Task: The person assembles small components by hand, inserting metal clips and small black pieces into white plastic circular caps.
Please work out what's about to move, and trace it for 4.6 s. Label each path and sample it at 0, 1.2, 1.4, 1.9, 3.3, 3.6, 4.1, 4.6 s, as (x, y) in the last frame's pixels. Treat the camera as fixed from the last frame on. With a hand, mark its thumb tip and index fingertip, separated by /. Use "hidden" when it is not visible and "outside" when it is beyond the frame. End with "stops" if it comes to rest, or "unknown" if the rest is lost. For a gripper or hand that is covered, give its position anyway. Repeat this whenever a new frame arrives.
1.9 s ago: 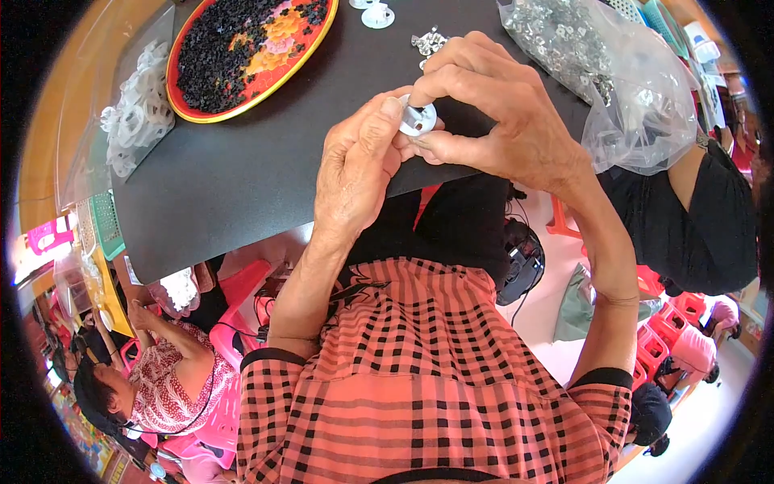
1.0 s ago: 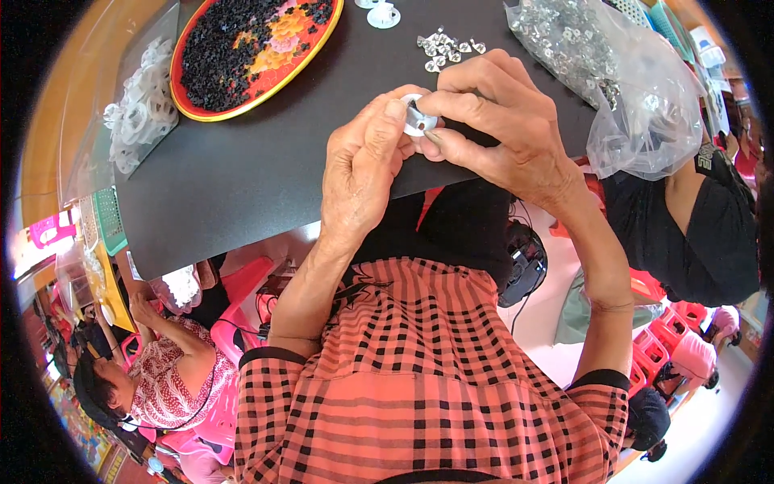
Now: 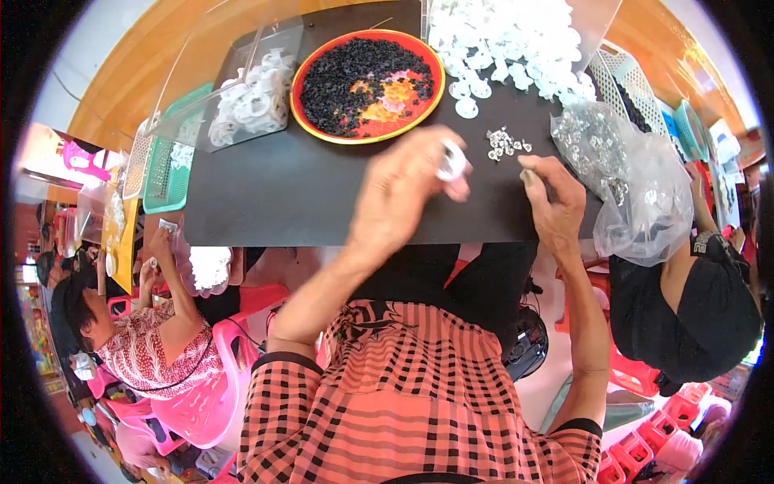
white plastic circular cap: (467, 108) (467, 108) (469, 105) (479, 170) (507, 182) (495, 179) (505, 184) (500, 188)
left hand: (430, 139)/(455, 140) (461, 210)/(465, 189) (461, 212)/(465, 188) (457, 165)/(472, 153) (493, 177)/(499, 166) (486, 177)/(492, 164) (483, 177)/(488, 165) (480, 176)/(496, 170)
right hand: (525, 176)/(524, 162) (478, 106)/(475, 92) (467, 110)/(465, 98) (481, 178)/(491, 169) (514, 184)/(510, 177) (507, 190)/(505, 184) (511, 189)/(512, 183) (506, 191)/(505, 198)

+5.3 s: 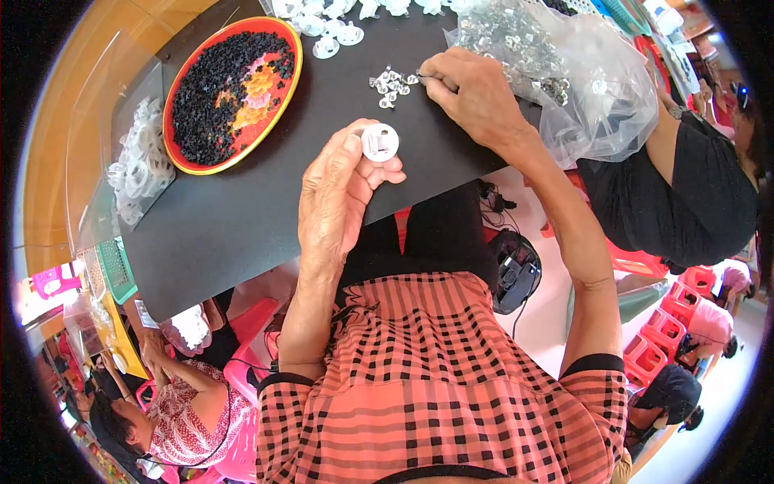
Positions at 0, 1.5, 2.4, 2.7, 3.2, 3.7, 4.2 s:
white plastic circular cap: (380, 143) (408, 150) stops
small metal clip: (421, 77) (406, 150) (412, 154) stops
left hand: (350, 139)/(376, 122) (384, 143)/(408, 134) (398, 159)/(414, 137) (402, 166)/(419, 142) stops
right hand: (433, 80)/(430, 70) (426, 151)/(425, 147) (425, 154)/(416, 145) (430, 154)/(424, 147) (441, 147)/(420, 140) (436, 147)/(412, 142) (437, 148)/(424, 141)

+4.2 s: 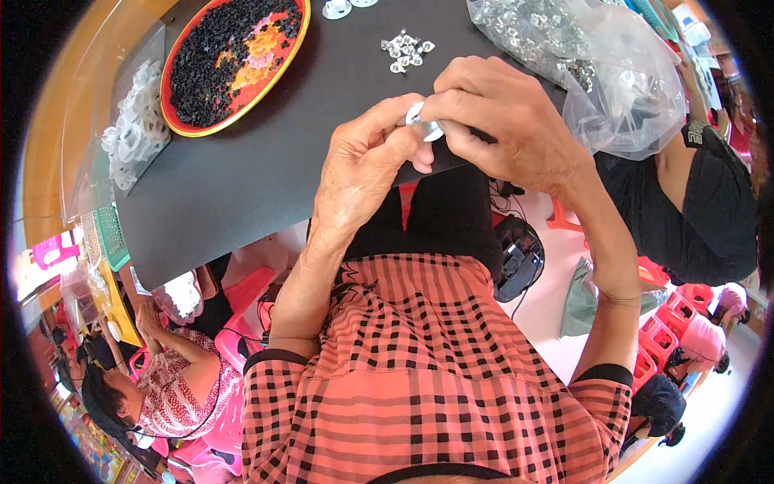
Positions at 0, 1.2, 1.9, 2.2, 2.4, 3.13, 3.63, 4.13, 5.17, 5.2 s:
white plastic circular cap: (423, 122) (439, 130) (438, 134) (438, 133) (438, 133) (439, 133) (444, 137) (444, 134) (462, 129) (462, 126)
left hand: (417, 132)/(432, 108) (427, 135)/(440, 113) (423, 130)/(440, 113) (420, 128)/(438, 114) (421, 128)/(441, 114) (424, 129)/(442, 115) (428, 137)/(443, 120) (429, 130)/(432, 88) (402, 107)/(436, 96) (406, 108)/(441, 98)
right hand: (452, 119)/(438, 109) (469, 136)/(472, 132) (469, 132)/(450, 128) (464, 130)/(455, 120) (461, 135)/(458, 126) (472, 140)/(458, 129) (473, 143)/(467, 132) (443, 157)/(448, 113) (436, 123)/(437, 102) (435, 119)/(437, 101)

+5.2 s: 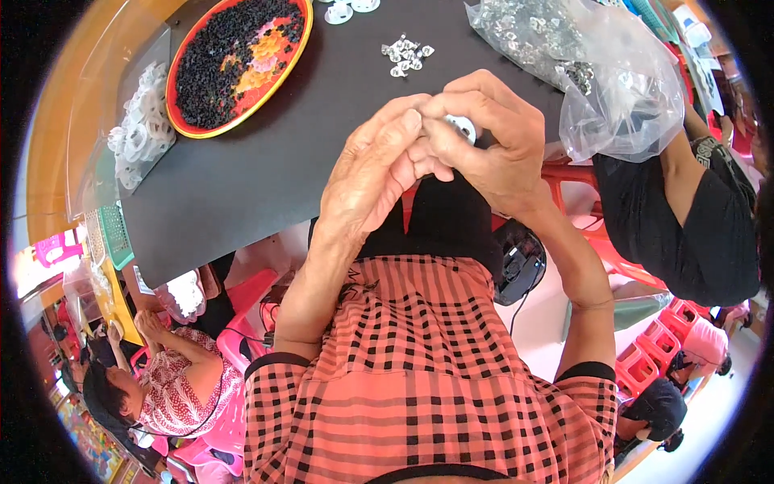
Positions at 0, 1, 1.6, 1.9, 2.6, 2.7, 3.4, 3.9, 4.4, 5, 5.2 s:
white plastic circular cap: (458, 129) (421, 126) (414, 126) (416, 127) (420, 127) (421, 128) (415, 129) (413, 145) (403, 150) (412, 136) (398, 147)
small metal clip: hidden hidden (426, 132) (424, 135) (427, 130) (426, 130) (413, 135) (410, 151) (400, 157) hidden hidden
left hand: (404, 112)/(438, 102) (393, 109)/(426, 103) (382, 108)/(418, 104) (388, 108)/(416, 101) (397, 108)/(424, 102) (398, 109)/(424, 100) (378, 106)/(420, 101) (377, 123)/(423, 114) (362, 125)/(417, 122) (388, 129)/(414, 113) (353, 140)/(397, 117)
right hand: (432, 123)/(434, 105) (431, 101)/(433, 93) (435, 140)/(436, 121) (436, 144)/(435, 121) (451, 133)/(436, 118) (453, 133)/(437, 119) (462, 110)/(451, 93) (453, 117)/(447, 101) (449, 113)/(444, 100) (423, 173)/(420, 99) (400, 192)/(395, 186)

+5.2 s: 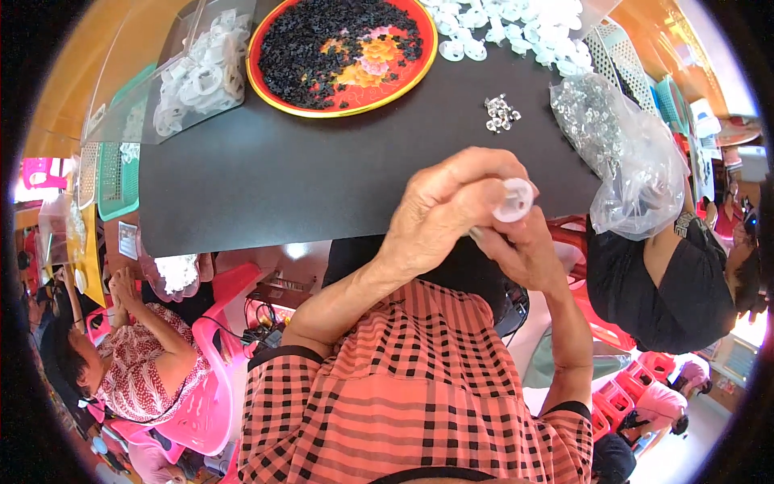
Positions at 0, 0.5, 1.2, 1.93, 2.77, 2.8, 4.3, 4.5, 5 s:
white plastic circular cap: (513, 200) (460, 175) stops
left hand: (488, 184)/(508, 173) (444, 162)/(463, 157) (448, 168)/(474, 165) (447, 165)/(468, 162) stops
right hand: (475, 231)/(471, 225) (451, 46)/(441, 34) (381, 41)/(377, 38) (387, 37)/(392, 37) (380, 38)/(378, 38) (382, 37)/(380, 37) (394, 38)/(390, 34) (388, 42)/(393, 42) (397, 35)/(393, 37)

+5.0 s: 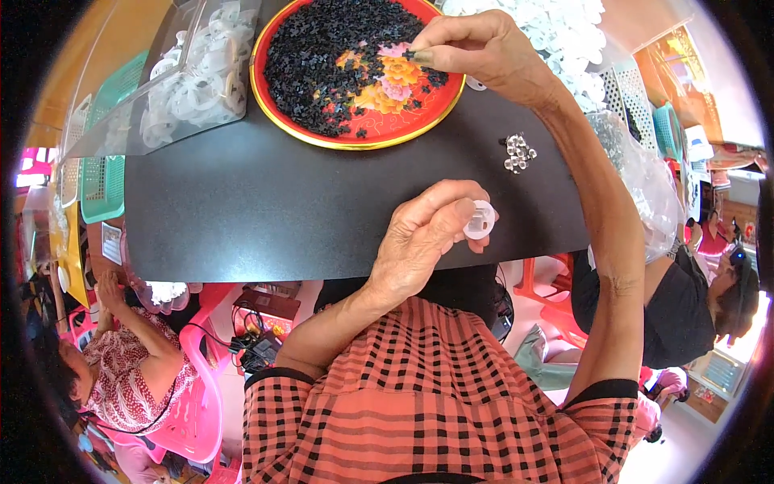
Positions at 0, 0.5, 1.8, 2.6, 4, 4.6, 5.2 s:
white plastic circular cap: (479, 219) (469, 219) (487, 213) (495, 214) (490, 214) (497, 213) (467, 189)
small black plastic piece: (410, 54) (470, 124) (501, 198) (498, 184) (503, 197) hidden hidden
left hand: (464, 205)/(481, 200) (451, 202)/(471, 194) (489, 205)/(493, 194) (485, 190)/(501, 189) (488, 200)/(495, 185) (494, 195)/(501, 186) (453, 172)/(465, 157)
right hand: (425, 57)/(419, 57) (484, 134)/(480, 130) (518, 205)/(512, 196) (506, 193)/(506, 184) (513, 203)/(507, 196) (512, 206)/(506, 201) (541, 185)/(530, 178)

